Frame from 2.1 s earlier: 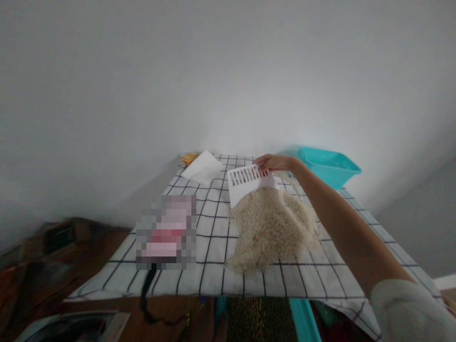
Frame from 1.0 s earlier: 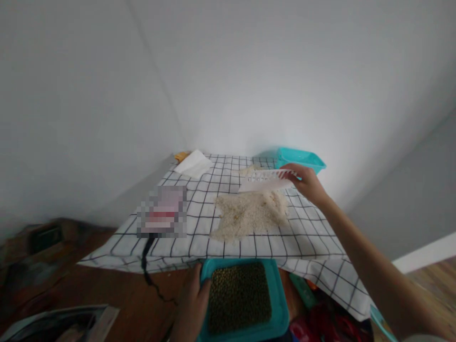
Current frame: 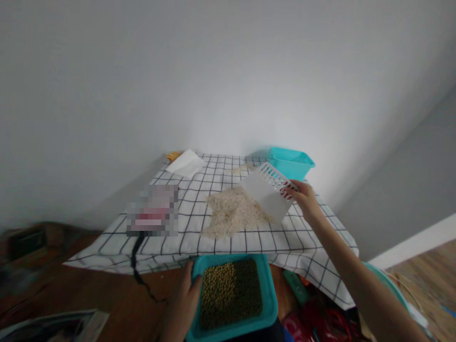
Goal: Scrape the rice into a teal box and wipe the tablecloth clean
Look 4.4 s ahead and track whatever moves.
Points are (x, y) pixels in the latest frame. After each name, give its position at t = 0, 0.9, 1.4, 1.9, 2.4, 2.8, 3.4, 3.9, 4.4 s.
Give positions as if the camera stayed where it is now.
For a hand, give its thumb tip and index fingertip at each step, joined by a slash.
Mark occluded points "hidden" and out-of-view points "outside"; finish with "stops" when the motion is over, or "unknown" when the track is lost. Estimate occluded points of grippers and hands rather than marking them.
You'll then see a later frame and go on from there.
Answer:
white slotted plastic scraper: (269, 191) (298, 208) (294, 214) (297, 212) (299, 222) (301, 227) (297, 230) (289, 204) (288, 200)
left hand: (196, 272)/(192, 262) (200, 270)/(199, 257) (208, 270)/(208, 252) (207, 270)/(208, 256) stops
right hand: (285, 190)/(282, 186) (312, 206)/(309, 202) (312, 208)/(308, 203) (317, 210)/(313, 205) (318, 217)/(313, 213) (321, 221)/(316, 216) (317, 225)/(312, 220) (305, 202)/(301, 197) (304, 199)/(301, 194)

